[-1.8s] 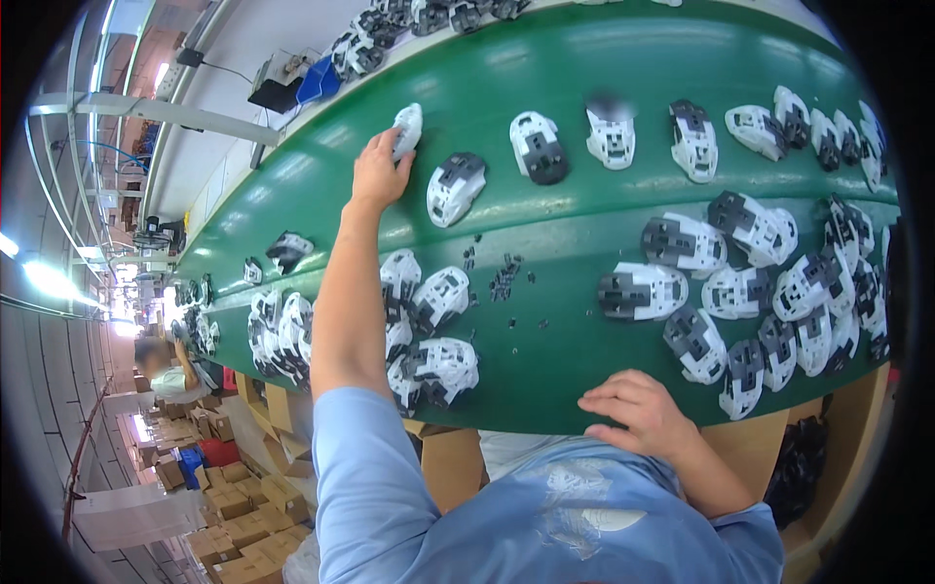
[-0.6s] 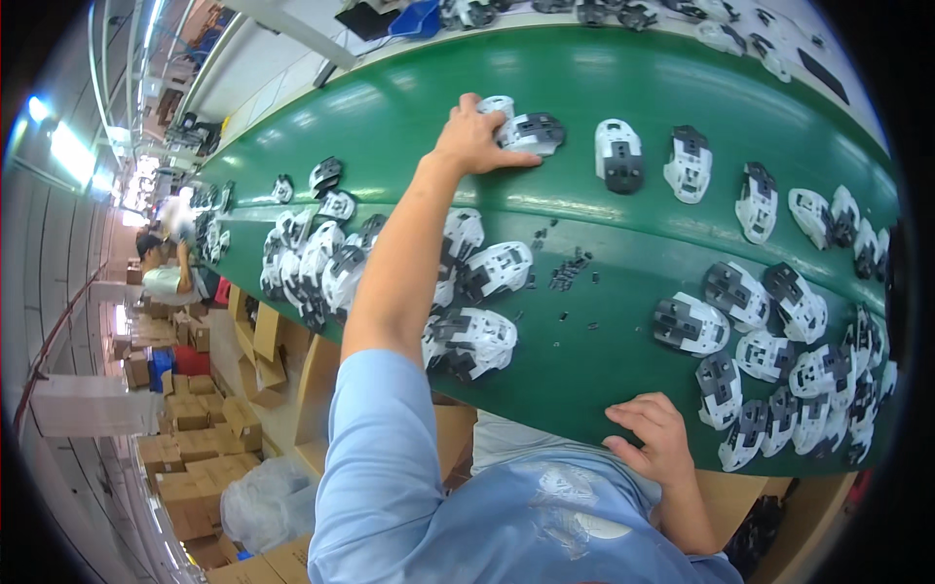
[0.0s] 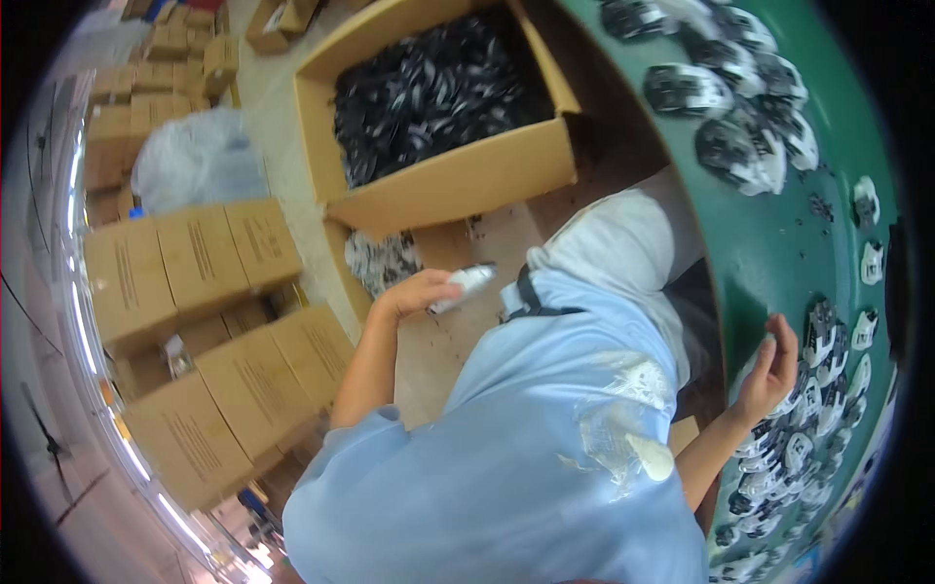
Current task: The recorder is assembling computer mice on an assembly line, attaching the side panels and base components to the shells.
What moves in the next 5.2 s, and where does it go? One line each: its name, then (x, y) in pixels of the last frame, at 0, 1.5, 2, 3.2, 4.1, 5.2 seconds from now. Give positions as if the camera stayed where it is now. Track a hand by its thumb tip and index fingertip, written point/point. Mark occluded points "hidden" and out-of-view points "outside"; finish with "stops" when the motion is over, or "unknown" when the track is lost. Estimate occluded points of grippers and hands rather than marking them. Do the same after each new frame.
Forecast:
white and black mouse shell: (463, 283) (764, 197) (745, 286) (748, 289) (745, 293) (735, 317)
black mouse side panel: hidden (629, 469) (754, 467) (758, 298) (754, 299) (734, 338)
left hand: (460, 301)/(470, 298) (761, 196)/(798, 193) (759, 273)/(764, 265) (765, 304)/(764, 261) (736, 272)/(751, 272) (722, 328)/(755, 302)
right hand: (766, 332)/(775, 315) (631, 466)/(636, 476) (751, 467)/(763, 475) (776, 310)/(779, 312) (753, 336)/(767, 330) (720, 346)/(732, 343)

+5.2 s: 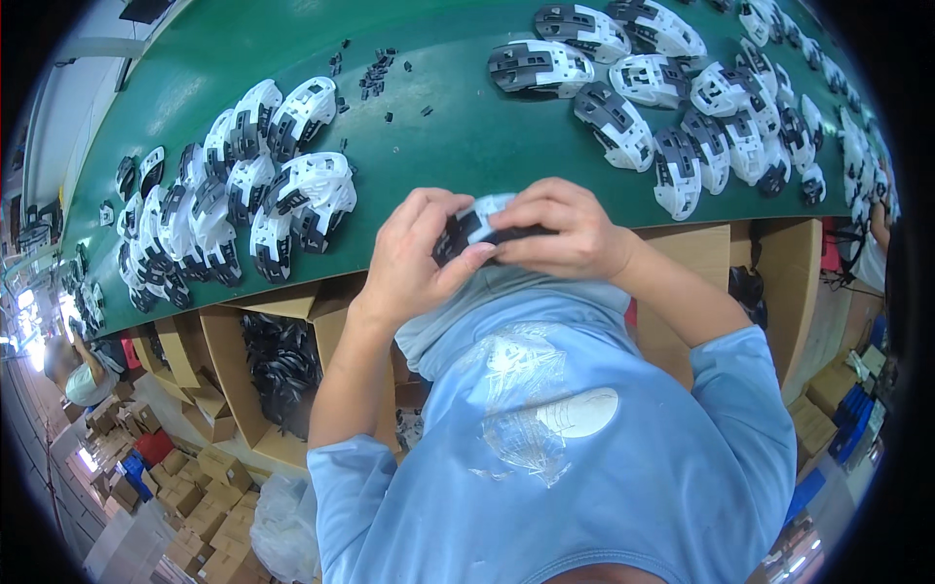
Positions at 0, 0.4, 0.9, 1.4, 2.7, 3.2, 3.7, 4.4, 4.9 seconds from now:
white and black mouse shell: (485, 226) (479, 194) (505, 169) (507, 170) (489, 242) (369, 242) (391, 267) (385, 272) (392, 263)
black mouse side panel: (504, 237) hidden hidden hidden (513, 279) hidden hidden hidden hidden
black mouse side panel: hidden hidden hidden hidden (492, 158) (399, 214) (405, 222) (405, 248) (414, 247)
left hand: (488, 253)/(469, 199) (469, 224)/(457, 169) (411, 262)/(360, 228) (315, 341)/(311, 351) (460, 280)/(440, 208) (337, 285)/(413, 216) (407, 303)/(355, 233) (388, 280)/(383, 241) (396, 259)/(390, 222)
right hand: (510, 256)/(503, 248) (503, 223)/(478, 154) (534, 198)/(503, 122) (539, 184)/(522, 114) (519, 179)/(479, 121) (430, 232)/(390, 175) (421, 252)/(397, 191) (438, 264)/(400, 220) (436, 260)/(402, 222)

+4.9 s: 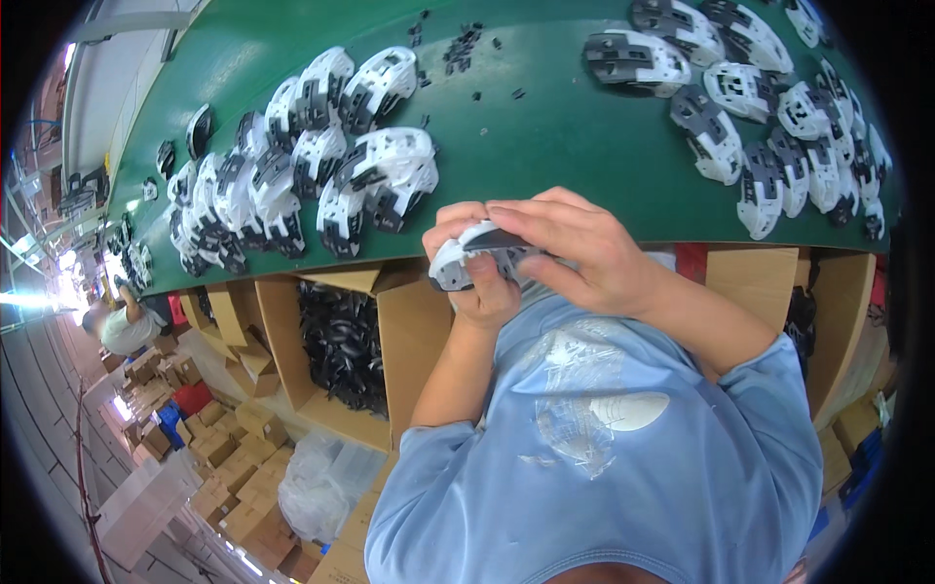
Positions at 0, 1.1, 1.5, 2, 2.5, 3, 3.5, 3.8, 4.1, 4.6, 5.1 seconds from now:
white and black mouse shell: (479, 258) (537, 181) (402, 135) (532, 171) (531, 178) (355, 107) (216, 81) stops
white and black mouse shell: outside outside outside outside outside outside (383, 62) (531, 157) (582, 183) (544, 211) (546, 168)
black mouse side panel: hidden hidden hidden hidden hidden hidden (768, 293) (809, 284) (731, 256) (570, 196) (562, 140)
left hand: (481, 253)/(474, 210) (534, 210)/(525, 150) (425, 160)/(366, 102) (530, 190)/(522, 125) (535, 203)/(522, 139) (335, 1)/outside (339, 56)/(341, 35) (432, 155)/(444, 130) (530, 155)/(549, 151) (501, 197)/(549, 167) (563, 190)/(506, 113)
right hand: (520, 256)/(492, 215) (577, 197)/(546, 133) (597, 212)/(604, 103) (578, 204)/(557, 123) (573, 204)/(553, 128) (671, 299)/(672, 255) (759, 288)/(764, 299) (809, 285)/(809, 286) (739, 328)/(752, 256) (597, 225)/(588, 194) (583, 181)/(578, 142)

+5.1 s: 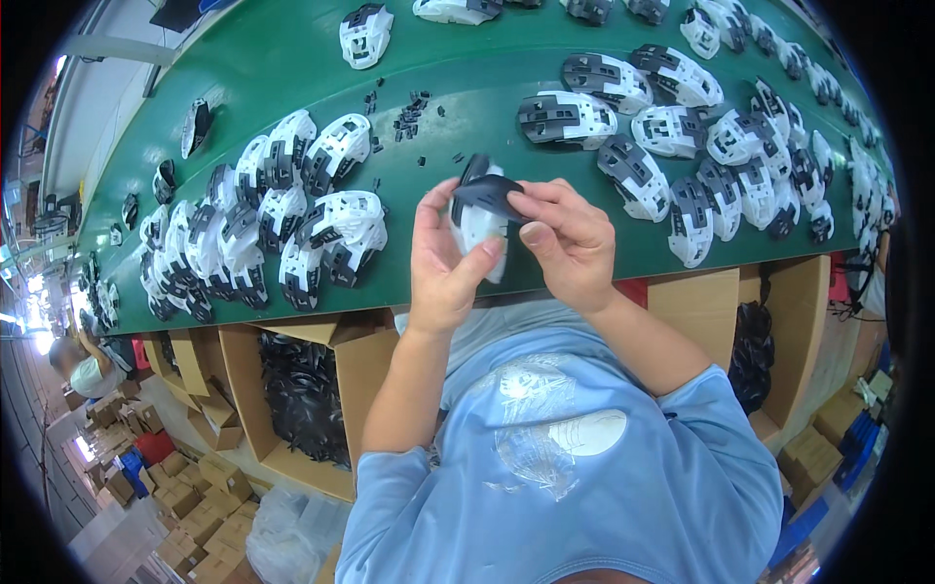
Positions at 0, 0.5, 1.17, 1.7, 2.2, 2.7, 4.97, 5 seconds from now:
white and black mouse shell: (479, 222) (464, 228) (480, 270) (453, 231) (496, 273) (477, 258) (517, 221) (518, 218)
black mouse side panel: (494, 196) (496, 211) (503, 266) (536, 174) (516, 200) (527, 227) hidden hidden
left hand: (496, 240)/(448, 173) (423, 211)/(460, 183) (448, 236)/(493, 211) (407, 243)/(440, 193) (507, 284)/(485, 196) (499, 282)/(468, 209) (495, 244)/(476, 199) (502, 246)/(484, 199)
right hand: (513, 231)/(508, 196) (520, 257)/(513, 208) (530, 284)/(510, 258) (550, 185)/(553, 178) (546, 202)/(544, 183) (539, 242)/(555, 217) (527, 240)/(513, 180) (533, 238)/(519, 178)

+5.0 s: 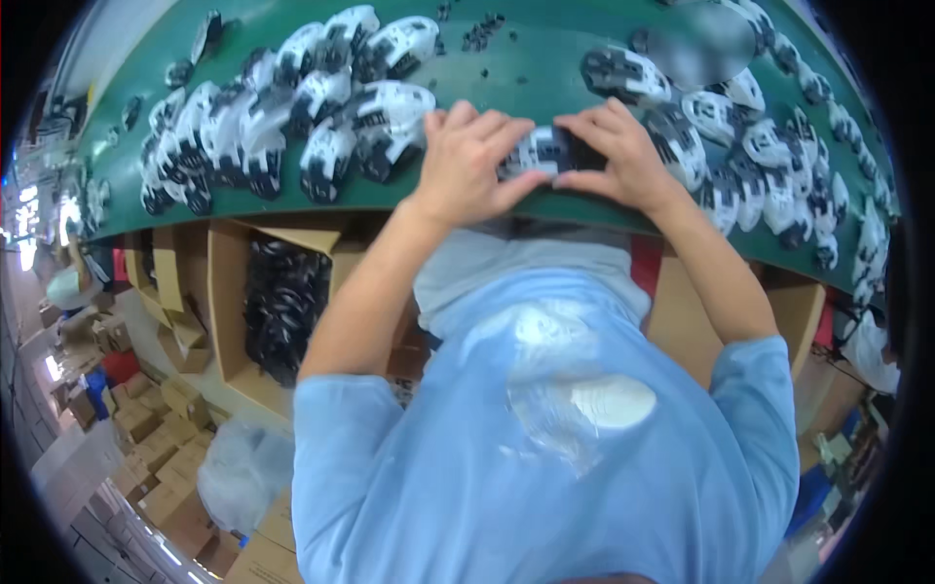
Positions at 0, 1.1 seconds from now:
white and black mouse shell: (544, 153) (510, 193)
left hand: (523, 179)/(512, 131) (518, 223)/(486, 158)
right hand: (554, 177)/(550, 116) (528, 216)/(517, 155)

